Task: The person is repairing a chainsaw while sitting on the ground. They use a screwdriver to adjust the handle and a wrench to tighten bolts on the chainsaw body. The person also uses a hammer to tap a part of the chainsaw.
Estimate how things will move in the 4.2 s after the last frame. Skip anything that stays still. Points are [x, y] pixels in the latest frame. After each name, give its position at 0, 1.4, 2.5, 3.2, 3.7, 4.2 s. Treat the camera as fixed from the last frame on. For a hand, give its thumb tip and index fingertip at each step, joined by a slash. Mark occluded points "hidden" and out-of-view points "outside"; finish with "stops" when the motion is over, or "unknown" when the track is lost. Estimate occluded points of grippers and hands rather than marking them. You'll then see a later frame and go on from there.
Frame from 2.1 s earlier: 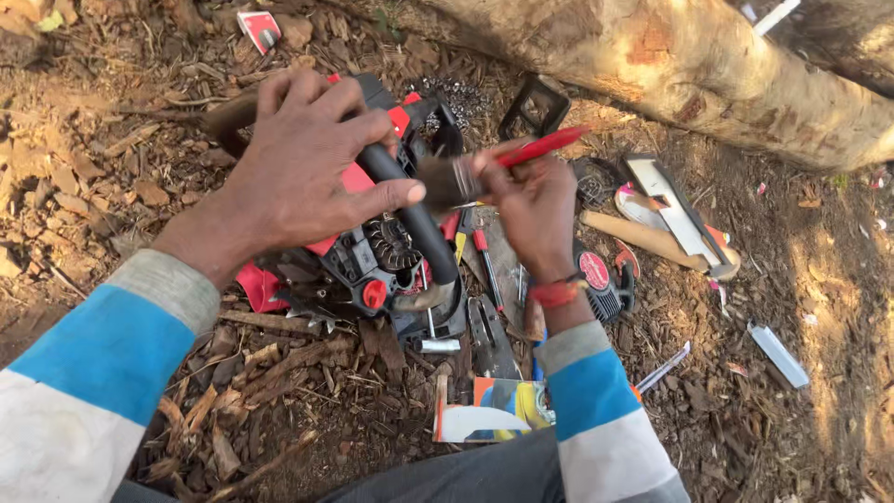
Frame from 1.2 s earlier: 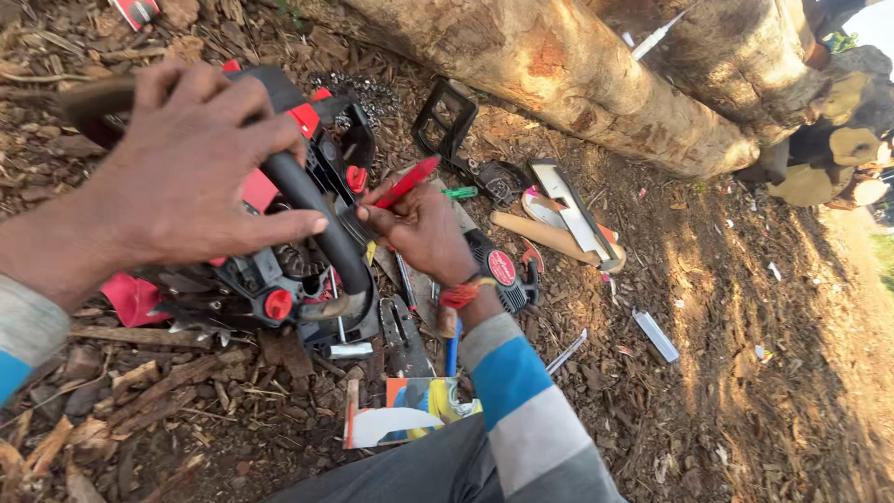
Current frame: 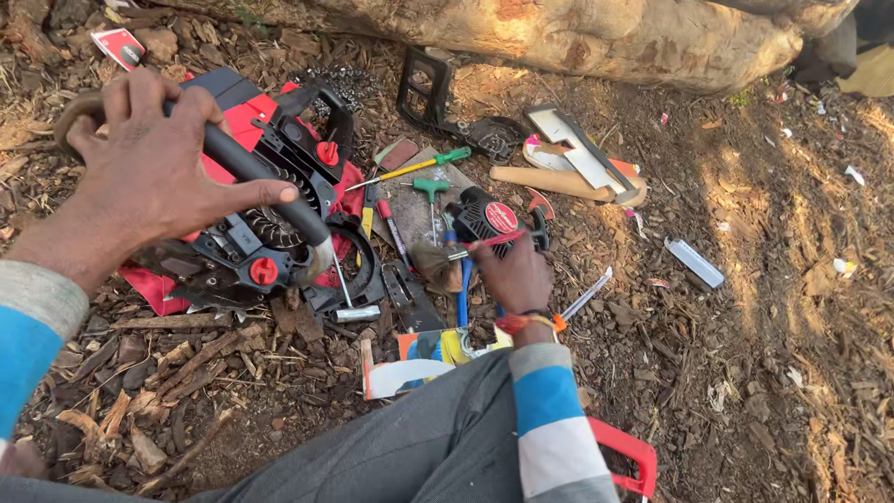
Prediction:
red and black chainsaw: [244, 196] [178, 162] [203, 142] [306, 124] [357, 225] [384, 172]
metal T-shaped socket wrench: [353, 307] [405, 216] [394, 251] [412, 252] [434, 247] [526, 265]
left hand: [281, 204]/[206, 120] [308, 213]/[225, 137] [350, 227]/[320, 136] [365, 227]/[334, 155] [375, 253]/[360, 220] [415, 285]/[411, 262]
right hand: [473, 246]/[511, 241] [396, 228]/[400, 224] [371, 265]/[375, 267] [389, 263]/[385, 259] [414, 249]/[411, 233] [515, 266]/[523, 253]

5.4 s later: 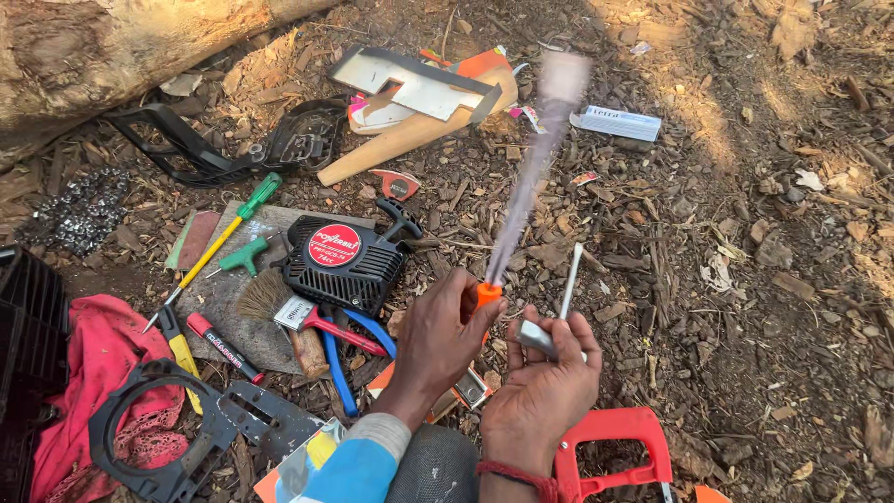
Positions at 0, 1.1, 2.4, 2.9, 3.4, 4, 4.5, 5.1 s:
red and black chainsaw: [25, 349] [25, 349] [25, 349] [25, 349] [25, 349] outside outside outside
metal T-shaped socket wrench: [556, 328] hidden [509, 329] stops
orange-handled file: [500, 258] [500, 261] [344, 255] [258, 306] [231, 314] [198, 352] stops
black plastic ring cover: [156, 426] [156, 426] [156, 426] [156, 426] [156, 426] [156, 426] [122, 439] [256, 343]
left hand: [501, 304]/[472, 303] [465, 295]/[458, 284] [201, 420]/[218, 384] outside unknown
right hand: [558, 326]/[574, 317] [489, 314]/[487, 303] [362, 306]/[364, 288] [305, 340]/[310, 343] [287, 331]/[295, 301] [233, 389]/[231, 375] [147, 488]/[187, 432] [235, 307]/[295, 301]

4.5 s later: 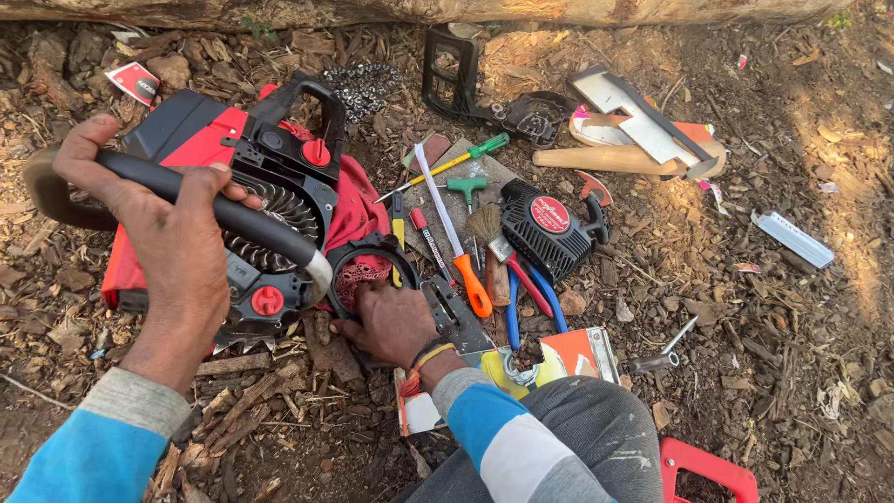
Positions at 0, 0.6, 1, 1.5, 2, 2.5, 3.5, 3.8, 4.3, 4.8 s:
red and black chainsaw: [237, 203] [228, 200] [231, 199] [256, 199] [325, 211] [336, 216] [328, 211] [331, 201] [347, 207] [353, 210]
metal T-shaped socket wrench: [662, 354] [662, 354] [662, 354] [662, 354] [662, 354] [662, 354] [578, 214] [543, 214] [492, 191] [466, 184]
black plastic ring cover: [370, 279] [581, 257] [600, 291] stops
red cloth: [356, 212] [356, 212] [356, 212] [368, 228] [181, 299] stops
left hand: [213, 175]/[124, 135] [160, 156]/[169, 170] [144, 160]/[143, 173] [160, 152]/[184, 199] [252, 178]/[260, 215] [270, 179]/[290, 212] [262, 183]/[301, 218] [323, 222]/[353, 250] [373, 254]/[390, 259] [380, 260]/[391, 261]
right hand: [334, 328]/[368, 302] [490, 224]/[515, 243] [332, 256]/[326, 278] [317, 288]/[299, 283] [385, 296]/[388, 274] [592, 265]/[596, 259] [554, 204]/[560, 195] [523, 211]/[527, 213] [474, 202]/[483, 200] [448, 205]/[459, 189]

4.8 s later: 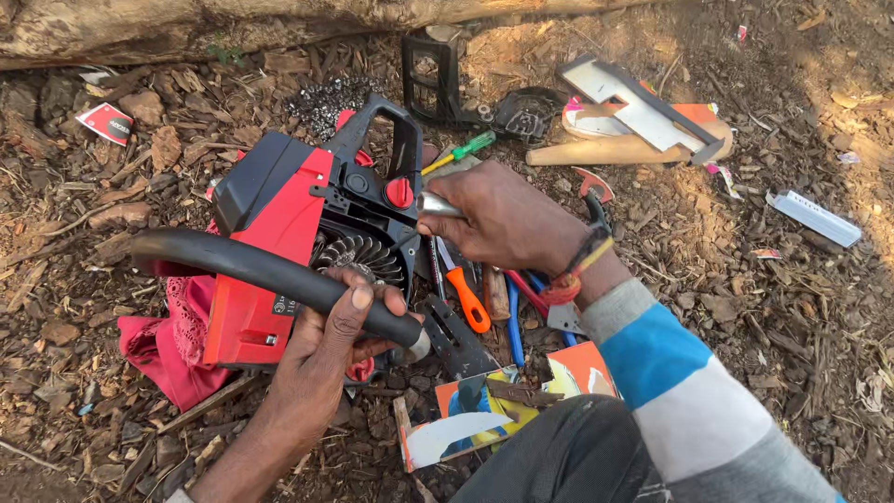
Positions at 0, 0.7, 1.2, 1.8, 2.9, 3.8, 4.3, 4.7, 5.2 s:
red and black chainsaw: [321, 245] [307, 245] [305, 257] [293, 229] [246, 405] [297, 278] [280, 243] [262, 244] [305, 266]
metal T-shaped socket wrench: [436, 207] [431, 266] [461, 308] outside hidden [471, 324] [431, 417] [460, 468] [540, 334]
left hand: [354, 295]/[368, 293] [340, 289]/[357, 287] [309, 261]/[332, 276] [257, 202]/[256, 217] outside [243, 237]/[185, 208] [230, 193]/[95, 174] [204, 197]/[76, 186] [292, 254]/[185, 200]
right hand: [422, 229]/[434, 210] [431, 277]/[448, 259] [442, 300]/[438, 291] [794, 398]/[746, 357] unknown

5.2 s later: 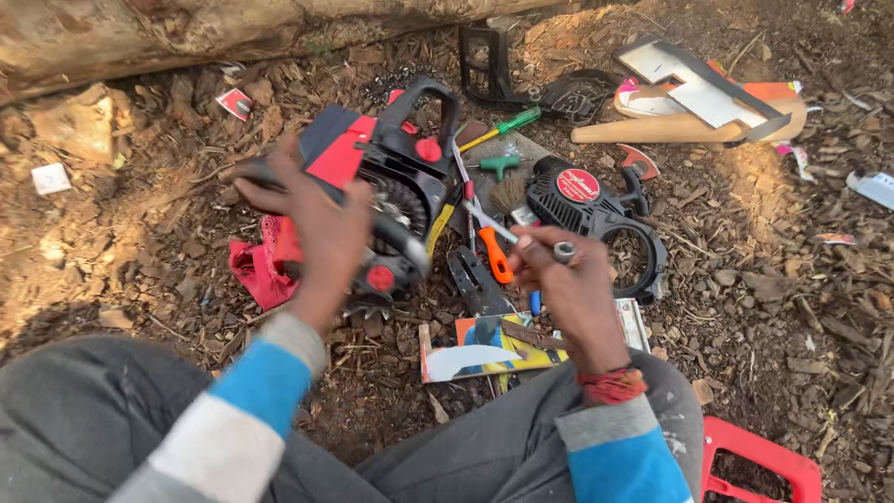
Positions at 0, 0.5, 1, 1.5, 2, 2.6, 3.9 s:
red and black chainsaw: [366, 196] [396, 181] [379, 204] [369, 150] [358, 159] [348, 183] [328, 175]
metal T-shaped socket wrench: [545, 247] [495, 253] [481, 258] [441, 252] [428, 263] [386, 204] [444, 185]
left hand: [354, 177]/[283, 125] [409, 220]/[360, 157] [279, 149]/[294, 166] [370, 82]/[351, 101] [430, 116]/[414, 135] [221, 74]/[256, 77] [287, 137]/[245, 114]
right hand: [522, 242]/[511, 234] [463, 279]/[478, 259] [445, 270]/[470, 269] [397, 258]/[427, 253] [388, 257]/[406, 257] [354, 214]/[384, 209] [419, 183]/[420, 158]

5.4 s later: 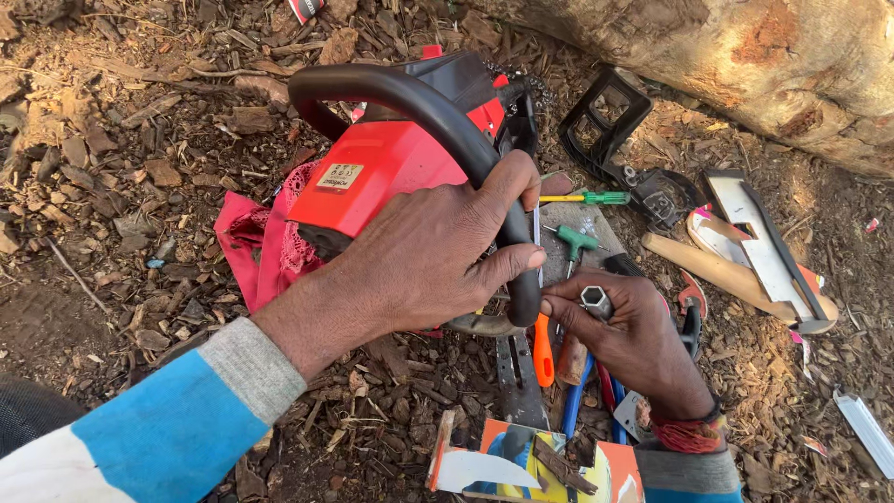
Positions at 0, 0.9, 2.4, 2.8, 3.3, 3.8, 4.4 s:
metal T-shaped socket wrench: [591, 299] [565, 309] [560, 313] [565, 302] [574, 323] [586, 333] [585, 312]
right hand: [546, 308]/[543, 305] [540, 312]/[531, 314] [563, 331]/[541, 300] [564, 320]/[546, 298] [541, 321]/[534, 306] [547, 324]/[540, 310] [543, 309]/[536, 294]

